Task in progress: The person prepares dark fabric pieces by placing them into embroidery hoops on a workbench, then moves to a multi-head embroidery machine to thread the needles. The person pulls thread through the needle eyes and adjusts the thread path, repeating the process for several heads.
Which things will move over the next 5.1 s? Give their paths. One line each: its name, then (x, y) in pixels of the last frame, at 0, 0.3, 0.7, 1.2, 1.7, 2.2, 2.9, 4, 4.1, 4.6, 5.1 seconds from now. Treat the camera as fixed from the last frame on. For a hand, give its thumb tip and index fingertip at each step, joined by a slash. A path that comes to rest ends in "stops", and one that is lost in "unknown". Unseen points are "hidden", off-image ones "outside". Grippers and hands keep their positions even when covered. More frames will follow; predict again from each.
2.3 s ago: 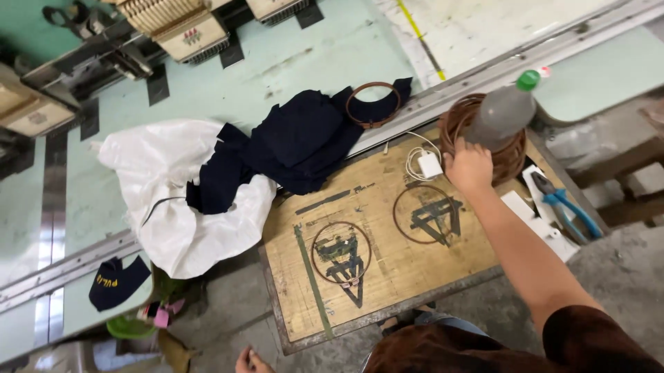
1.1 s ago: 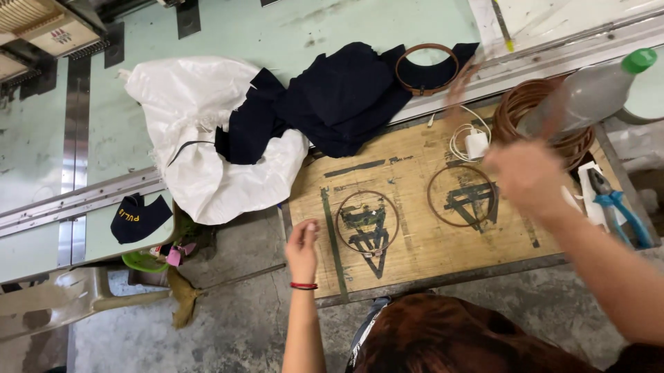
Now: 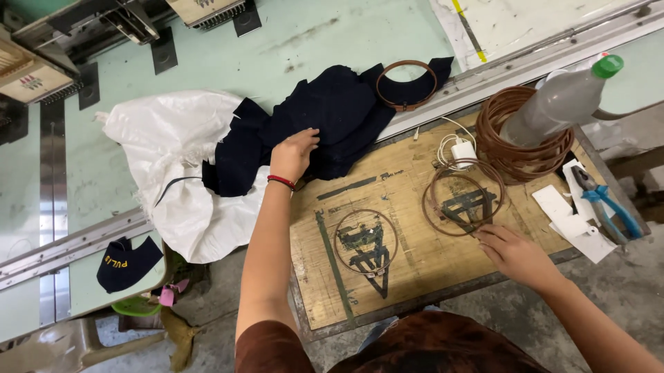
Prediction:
curved navy fabric piece: hidden hidden (229, 173) (231, 167) (231, 166) (238, 150) (361, 248) (357, 235) (352, 236) (369, 247) (366, 252)
folded navy fabric piece with seam: hidden hidden hidden hidden hidden (243, 149) (368, 243) (242, 192) stops
left hand: (312, 143)/(319, 141) (308, 148)/(311, 132) (252, 182)/(252, 167) (246, 184)/(242, 171) (248, 181)/(249, 174) (211, 159)/(211, 159) (353, 222)/(353, 219) (343, 251)/(347, 252) (341, 255)/(347, 255) (351, 268)/(362, 256) (352, 270)/(362, 254)
right hand: (482, 249)/(476, 235) (465, 248)/(459, 234) (481, 264)/(474, 251) (469, 263)/(463, 249) (471, 266)/(465, 253) (471, 259)/(466, 244) (364, 253)/(359, 222) (392, 243)/(371, 246) (394, 248)/(367, 252) (399, 258)/(372, 256) (397, 259)/(370, 259)

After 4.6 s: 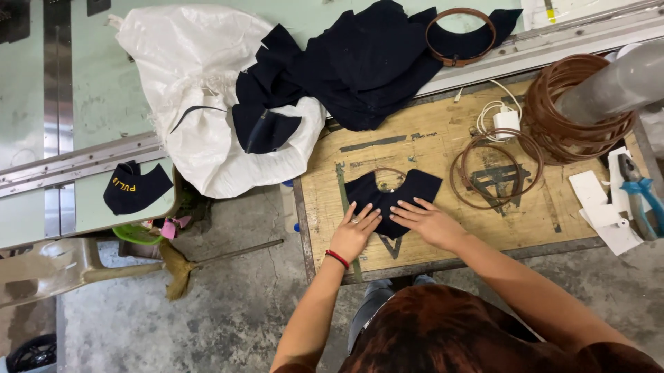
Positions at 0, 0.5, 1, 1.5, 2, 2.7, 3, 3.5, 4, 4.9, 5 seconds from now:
brown inner embroidery hoop: (501, 165) (501, 165) (501, 165) (501, 165) (501, 165) (501, 165) (494, 175) (383, 202) stops
left hand: (369, 226)/(382, 216) (370, 227)/(382, 213) (368, 225)/(379, 211) (366, 226)/(379, 210) (375, 214)/(379, 211) (363, 218)/(358, 210) (344, 224)/(336, 215) (354, 218)/(348, 205) (368, 191)/(360, 175) (375, 196)/(364, 175) (375, 195)/(364, 173)
right hand: (420, 223)/(392, 217) (417, 224)/(390, 219) (413, 224)/(390, 218) (412, 223)/(389, 217) (400, 223)/(389, 218) (439, 202)/(444, 181) (485, 196)/(489, 193) (409, 228)/(403, 225) (391, 194)/(399, 169) stops

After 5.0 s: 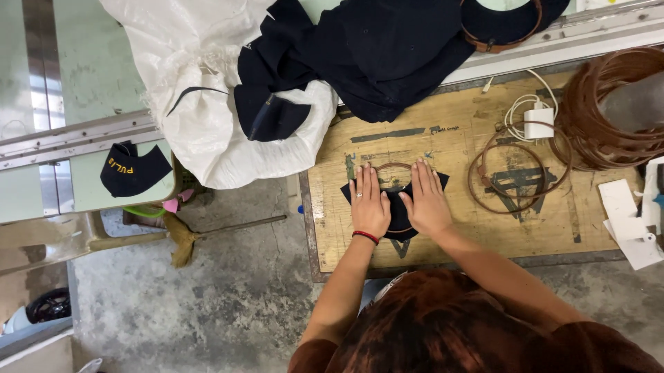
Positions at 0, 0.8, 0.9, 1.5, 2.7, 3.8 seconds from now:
brown inner embroidery hoop: (396, 198) (394, 198) (394, 197) (394, 195) (388, 191) (472, 273)
brown outer hoop with screw: (396, 198) (396, 198) (396, 198) (394, 198) (389, 194) (475, 276)
curved navy fabric piece: (397, 212) (396, 212) (393, 206) (393, 203) (386, 200) (461, 261)
left hand: (384, 191)/(374, 167) (378, 202)/(382, 181) (375, 234)/(389, 217) (398, 241)/(394, 224) (384, 241)/(369, 233) (512, 283)/(515, 274)
right hand: (398, 193)/(412, 164) (406, 201)/(407, 179) (418, 239)/(402, 221) (399, 235)/(400, 225) (416, 225)/(414, 222) (527, 294)/(521, 295)

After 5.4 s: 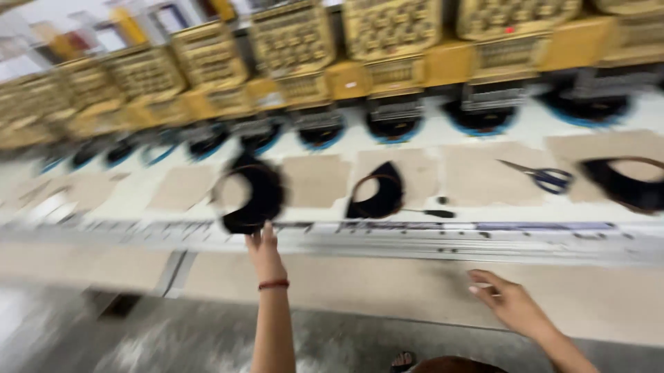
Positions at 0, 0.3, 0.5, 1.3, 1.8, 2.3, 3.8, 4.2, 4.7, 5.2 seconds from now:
curved navy fabric piece: (261, 197) (245, 181) stops
thin yellow thread: hidden hidden hidden hidden hidden hidden (499, 90) (500, 94) (499, 90) (511, 81)
left hand: (267, 224)/(260, 220) (440, 291)/(443, 290) (501, 324)/(509, 323) (540, 258)/(542, 257) (492, 141)/(495, 141) (496, 92)/(491, 91) (498, 88)/(501, 91) (501, 93)/(501, 93) (502, 87)/(498, 86) (513, 81)/(514, 82)
right hand: (474, 290)/(470, 275) (474, 313)/(472, 299) (509, 333)/(510, 321) (652, 308)/(644, 292) (573, 213)/(572, 198) (543, 177)/(542, 160) (547, 182)/(554, 167) stops

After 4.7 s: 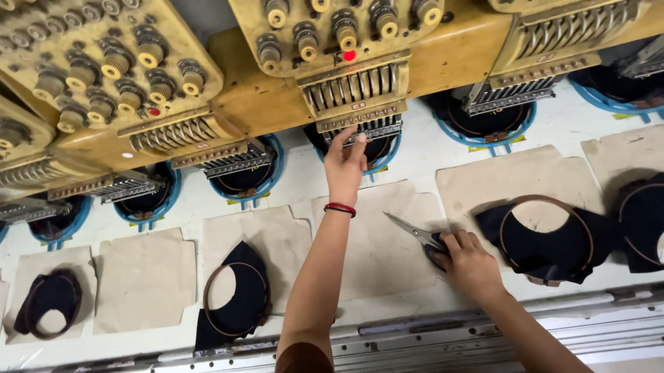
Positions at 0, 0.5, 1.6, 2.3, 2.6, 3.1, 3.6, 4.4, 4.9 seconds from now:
dark-handled scissors: (424, 237) (423, 237) (431, 267) (437, 275) (430, 275) (443, 254) (442, 256) hidden hidden
thin yellow thread: (360, 138) (367, 143) (356, 151) (368, 158) (356, 153) (358, 157) (359, 155) (364, 164) hidden
left hand: (362, 137)/(358, 129) (371, 144)/(372, 145) (362, 157)/(353, 145) (370, 168)/(370, 171) (357, 161)/(357, 165) (358, 165)/(362, 163) (359, 162)/(363, 161) (365, 186)/(371, 184) (392, 227)/(392, 214)
right hand: (437, 257)/(442, 238) (437, 257)/(443, 238) (436, 282)/(426, 290) (441, 292)/(431, 297) (433, 291)/(427, 296) (447, 272)/(457, 252) (454, 236)/(441, 217) outside (415, 219)/(410, 221)

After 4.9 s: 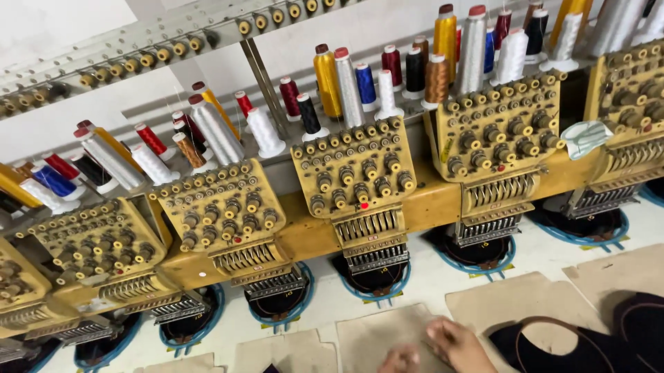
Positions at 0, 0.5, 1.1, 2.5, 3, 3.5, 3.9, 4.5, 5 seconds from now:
dark-handled scissors: hidden (453, 365) outside hidden hidden outside stops
left hand: (410, 345)/(409, 334) (405, 328)/(407, 330) (397, 327)/(399, 324) unknown
right hand: (429, 335)/(425, 338) outside/(457, 354) outside unknown

